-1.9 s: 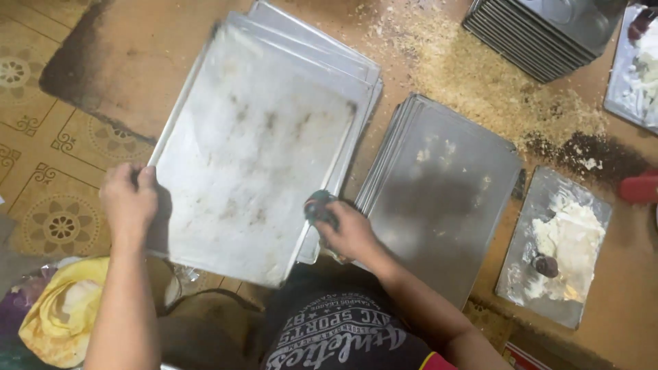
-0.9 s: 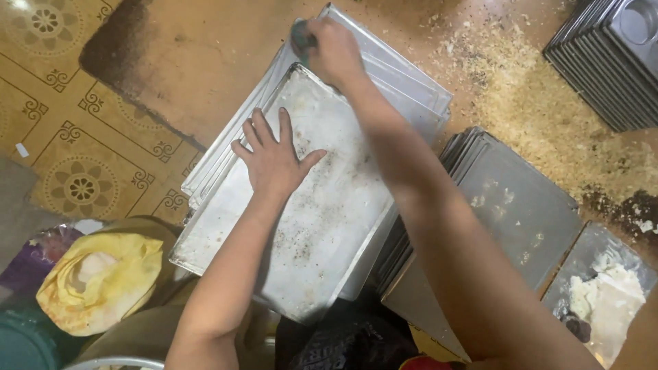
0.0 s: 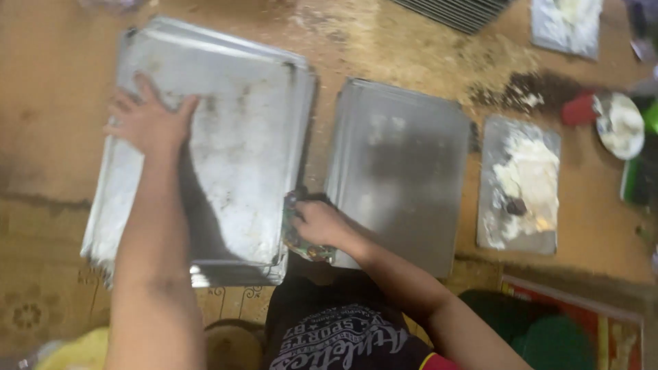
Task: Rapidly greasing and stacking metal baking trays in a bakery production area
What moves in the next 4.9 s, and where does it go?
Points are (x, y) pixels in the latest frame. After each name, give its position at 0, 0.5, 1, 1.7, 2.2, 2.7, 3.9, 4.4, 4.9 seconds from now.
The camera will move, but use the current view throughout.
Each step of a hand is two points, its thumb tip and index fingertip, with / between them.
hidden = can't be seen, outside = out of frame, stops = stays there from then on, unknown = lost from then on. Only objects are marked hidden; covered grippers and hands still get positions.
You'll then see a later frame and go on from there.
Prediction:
dark green cloth: (304, 226) (459, 206) (466, 211) stops
small metal scraper: (472, 137) (472, 137) (470, 129) (419, 236) (388, 257) (387, 236) (439, 108) (501, 148) (464, 157)
metal baking tray: (401, 180) (401, 180) (401, 180) (401, 180) (401, 180) (401, 180) (401, 180) (462, 166) (401, 135)
left hand: (198, 97)/(137, 76) (271, 130)/(238, 99) (400, 207)/(357, 178) (362, 235)/(347, 206) (346, 245)/(339, 216) (350, 247)/(343, 219) (351, 239)/(339, 219) (465, 202)/(461, 182) (379, 191)/(373, 174)
right hand: (293, 217)/(295, 225) (471, 207)/(469, 199) (462, 142)/(475, 131) (427, 238)/(426, 236) (400, 254)/(398, 255) (399, 227)/(401, 234) (442, 117)/(439, 111) (507, 156)/(510, 133) (459, 182)/(478, 157)

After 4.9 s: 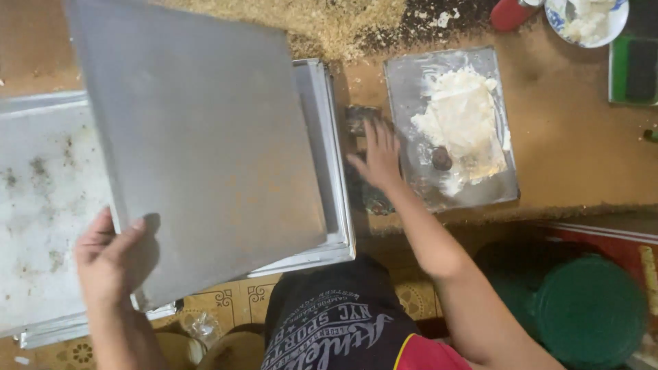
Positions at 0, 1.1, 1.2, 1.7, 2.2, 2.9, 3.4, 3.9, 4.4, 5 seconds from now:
dark green cloth: (372, 191) (255, 98) (211, 101) (235, 223) (236, 219) (239, 233) (180, 148) (261, 255) (285, 83) (283, 162)
metal baking tray: (206, 144) (274, 167) (274, 167) (274, 167) (209, 173) (70, 209) stops
left hand: (148, 223)/(140, 206) (234, 206)/(202, 191) (236, 206)/(204, 191) (200, 239)/(152, 231) (120, 255)/(122, 248) (192, 260)/(183, 239) (206, 256)/(200, 237) (227, 196)/(191, 184) (230, 200)/(205, 184) (229, 201)/(204, 183)
right hand: (350, 159)/(364, 125) (264, 83)/(263, 73) (220, 86)/(216, 82) (236, 218)/(233, 211) (241, 206)/(237, 195) (246, 227)/(246, 221) (184, 150)/(191, 144) (262, 261)/(261, 253) (287, 78)/(291, 68) (283, 154)/(283, 139)

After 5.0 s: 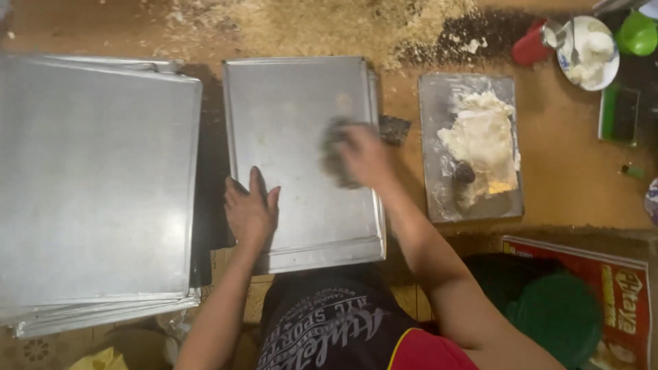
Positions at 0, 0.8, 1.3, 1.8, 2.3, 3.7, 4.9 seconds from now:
dark green cloth: (339, 152) (398, 187) stops
small metal scraper: (394, 129) (402, 112) (326, 73) (303, 81) (279, 75) (319, 161) (318, 248)
metal baking tray: (303, 154) (303, 154) (303, 154) (303, 154) (303, 154) (90, 178) (83, 177)
left hand: (277, 187)/(251, 166) (250, 232)/(235, 217) (243, 238)/(232, 221) (240, 238)/(233, 222) (234, 241)/(232, 223) outside (245, 255)/(222, 235)
right hand: (337, 145)/(339, 130) (401, 126)/(402, 119) (340, 90)/(330, 88) (314, 101)/(306, 99) (289, 98)/(279, 94) (336, 171)/(326, 162) (328, 210)/(326, 212)

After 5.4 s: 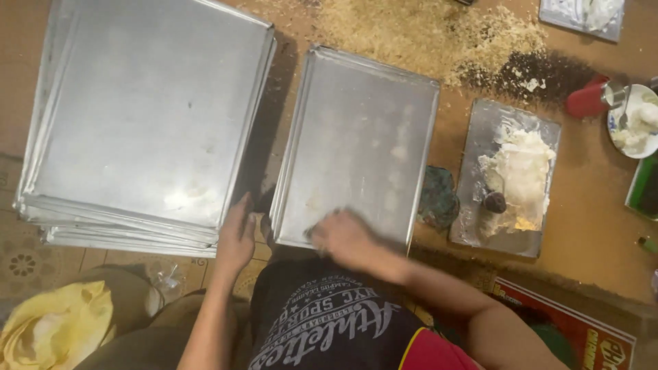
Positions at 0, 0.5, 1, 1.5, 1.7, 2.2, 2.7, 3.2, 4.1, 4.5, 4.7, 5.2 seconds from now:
dark green cloth: (438, 196) (438, 196) (438, 196) (438, 196) (438, 196) (438, 196) (438, 196) (438, 196) (438, 196) (438, 196) (438, 196) (398, 222)
small metal scraper: (314, 234) (303, 228) (419, 137) (407, 93) (421, 148) (328, 98) (387, 123) (357, 147) (406, 171) (447, 94) (445, 134) (445, 134)
metal baking tray: (357, 152) (357, 152) (357, 152) (371, 142) (228, 114) (143, 111) stops
metal baking tray: hidden hidden hidden (363, 160) (363, 160) (363, 160) (363, 160) (363, 160) (360, 161) (373, 102) (340, 118) (350, 145)
left hand: (253, 217)/(252, 193) (276, 212)/(271, 196) (300, 208)/(289, 200) (332, 172)/(333, 146) (132, 165)/(110, 114) (226, 170)/(224, 135) (300, 212)/(298, 185) (288, 227)/(278, 203) (321, 200)/(310, 180) (349, 145)/(357, 87) (301, 171)/(293, 128) (323, 171)/(287, 151)
right hand: (329, 220)/(320, 219) (308, 217)/(314, 221) (426, 152)/(425, 137) (422, 107)/(419, 86) (418, 167)/(412, 152) (327, 107)/(330, 108) (393, 128)/(395, 129) (369, 154)/(373, 157) (420, 181)/(411, 165) (458, 106)/(459, 85) (432, 157)/(459, 133) (402, 221)/(403, 208)

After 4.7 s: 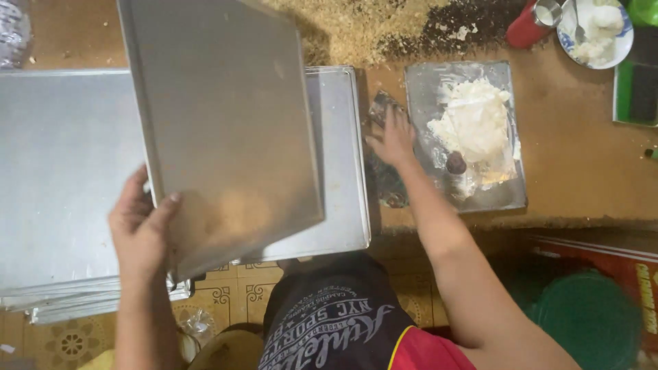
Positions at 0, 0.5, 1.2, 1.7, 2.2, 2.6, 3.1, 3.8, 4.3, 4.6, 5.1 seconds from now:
dark green cloth: (388, 183) (341, 212) (293, 63) (212, 181) (286, 185) (287, 154) (288, 157) (214, 83) (269, 210) (341, 178) (220, 84)
metal baking tray: (224, 134) (282, 152) (282, 152) (282, 152) (281, 150) (121, 164) (71, 178) (83, 175) stops
left hand: (178, 196)/(159, 159) (249, 185)/(213, 176) (251, 190)/(229, 176) (240, 196)/(205, 184) (238, 214)/(229, 199) (41, 252)/(16, 225) (180, 194)/(142, 161) (234, 249)/(216, 231) (235, 199)/(207, 183) (266, 190)/(238, 173) (265, 192)/(238, 172)
right hand: (367, 139)/(386, 107) (352, 210)/(350, 197) (303, 71)/(304, 67) (228, 173)/(225, 171) (302, 186)/(301, 179) (302, 157)/(306, 151) (302, 165)/(305, 156) (227, 83)/(222, 74) (277, 220)/(274, 215) (344, 193)/(348, 184) (234, 100)/(233, 90)

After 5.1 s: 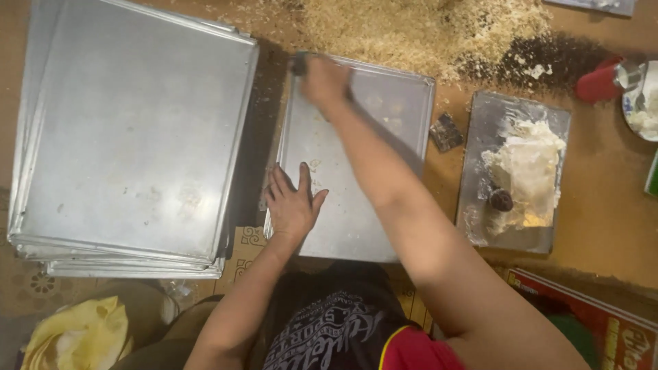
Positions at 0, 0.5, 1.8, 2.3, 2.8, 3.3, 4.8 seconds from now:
dark green cloth: (306, 68) (445, 180) (445, 192) stops
small metal scraper: (445, 133) (445, 133) (344, 253) (341, 239) (320, 194) (307, 183) (365, 168)
metal baking tray: (350, 159) (350, 159) (350, 159) (350, 159) (350, 159) (350, 159) (129, 125)
left hand: (325, 191)/(302, 165) (334, 189)/(306, 163) (287, 239)/(269, 216) (280, 240)/(268, 215) (280, 238)/(267, 214) (269, 224)/(258, 208) (240, 164)/(231, 121)
right hand: (310, 86)/(310, 75) (435, 166)/(447, 159) (356, 217)/(353, 213) (352, 232)/(346, 227) (341, 190)/(331, 186) (316, 167)/(312, 169) (378, 183)/(370, 168)

